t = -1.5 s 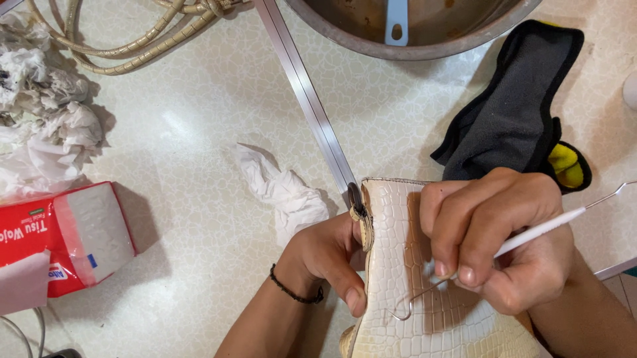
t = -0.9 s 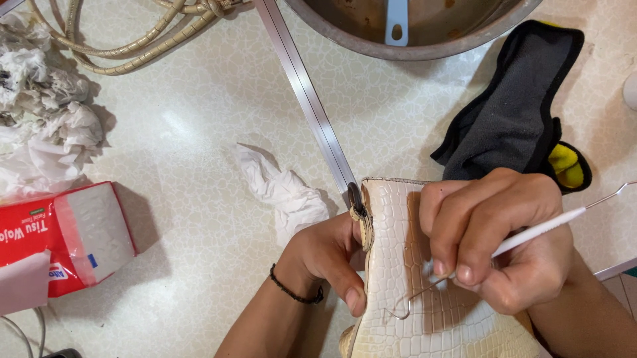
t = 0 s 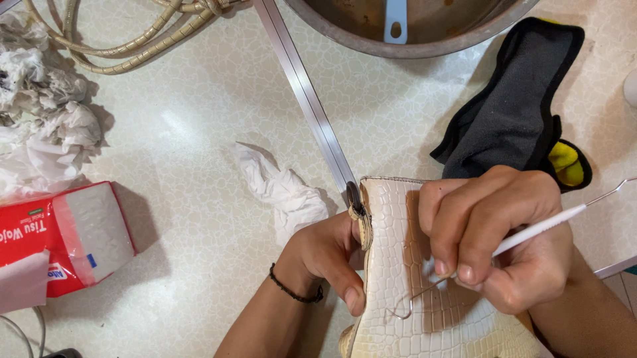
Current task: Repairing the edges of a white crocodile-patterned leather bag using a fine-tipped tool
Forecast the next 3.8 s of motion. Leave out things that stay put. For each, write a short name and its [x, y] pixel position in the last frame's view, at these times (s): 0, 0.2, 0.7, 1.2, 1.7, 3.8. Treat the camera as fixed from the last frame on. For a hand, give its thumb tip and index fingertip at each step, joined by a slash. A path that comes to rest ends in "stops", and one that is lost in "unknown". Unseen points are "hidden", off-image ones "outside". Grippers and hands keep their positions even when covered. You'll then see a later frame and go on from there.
white crocodile-patterned leather bag: [426, 300] [425, 301] [423, 296] [441, 263] [439, 253] [480, 209]
white-handled metal hook pick: [513, 241] [512, 241] [506, 253] [536, 345] outside [478, 337]
left hand: [354, 307]/[395, 287] [353, 309]/[387, 287] [346, 291]/[409, 263] [367, 280]/[390, 265] [353, 303]/[369, 298] [407, 311]/[425, 297]
right hand: [453, 279]/[471, 282] [447, 275]/[471, 281] [449, 281]/[436, 277] [508, 357]/[487, 329] outside/[580, 340] [494, 343]/[492, 342]

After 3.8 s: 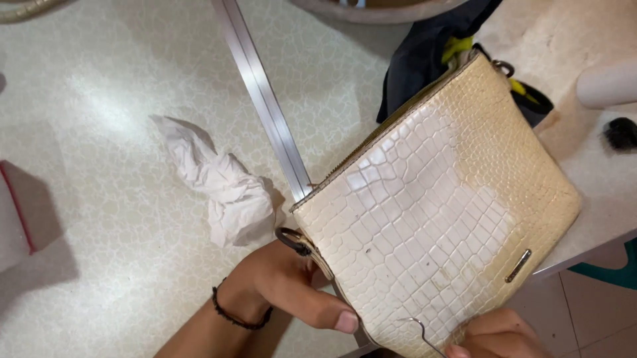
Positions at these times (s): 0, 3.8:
white crocodile-patterned leather bag: [443, 204] [502, 210]
white-handled metal hook pick: [436, 349] outside
left hand: [354, 328]/[377, 309] outside
right hand: [453, 356]/[450, 355] [520, 347]/[502, 304]

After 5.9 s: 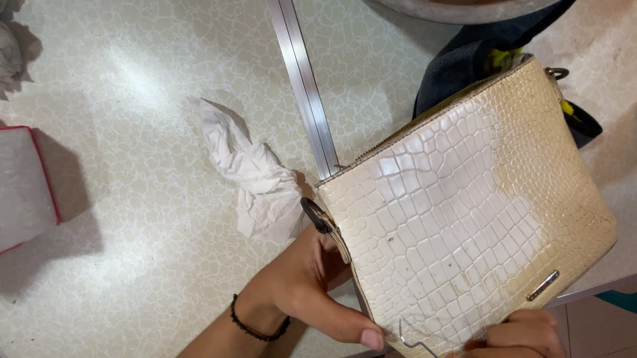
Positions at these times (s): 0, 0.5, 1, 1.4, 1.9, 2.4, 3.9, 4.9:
left hand: [373, 342]/[408, 254] [373, 348]/[407, 255] [374, 349]/[405, 257] [375, 349]/[414, 241] [374, 350]/[412, 235] [376, 349]/[414, 235] [375, 349]/[415, 230] [373, 349]/[413, 227]
right hand: outside [447, 348]/[453, 356] [454, 353]/[453, 354] [450, 350]/[451, 356] [448, 351]/[453, 355] outside/[449, 355] [450, 353]/[449, 357] outside/[451, 355]

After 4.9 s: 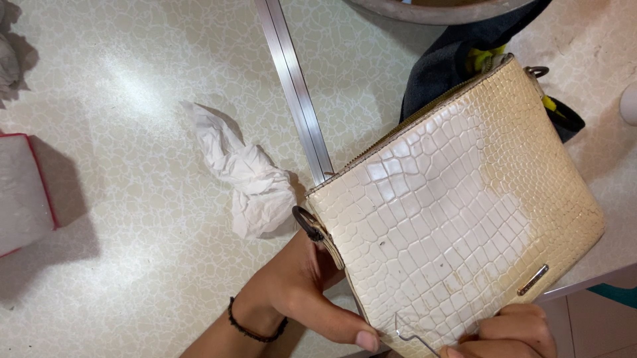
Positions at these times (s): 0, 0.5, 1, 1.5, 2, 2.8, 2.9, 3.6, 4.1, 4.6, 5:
left hand: [365, 343]/[403, 224] [366, 343]/[405, 226] [367, 342]/[403, 228] [366, 343]/[403, 236] [366, 343]/[405, 234] [367, 342]/[405, 227] [367, 342]/[405, 235] [366, 343]/[405, 234] [368, 344]/[405, 240] [367, 343]/[405, 236] [367, 342]/[404, 234]

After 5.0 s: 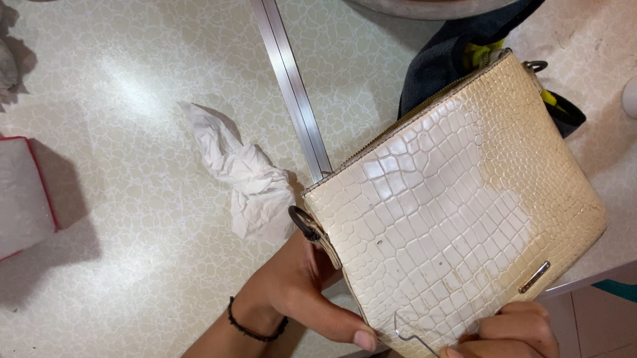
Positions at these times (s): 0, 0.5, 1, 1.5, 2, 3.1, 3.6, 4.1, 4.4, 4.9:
left hand: [364, 342]/[401, 233] [365, 344]/[404, 233] [362, 337]/[394, 260] [354, 306]/[378, 242] [354, 310]/[380, 244] [358, 312]/[386, 248] [358, 313]/[384, 250] [357, 312]/[387, 243] [358, 314]/[388, 248] [358, 316]/[384, 254]
right hand: [448, 356]/[446, 352] outside/[447, 351] [442, 348]/[451, 352] [438, 340]/[435, 343] [440, 346]/[433, 341] [442, 340]/[437, 341] [441, 343]/[436, 344] stops

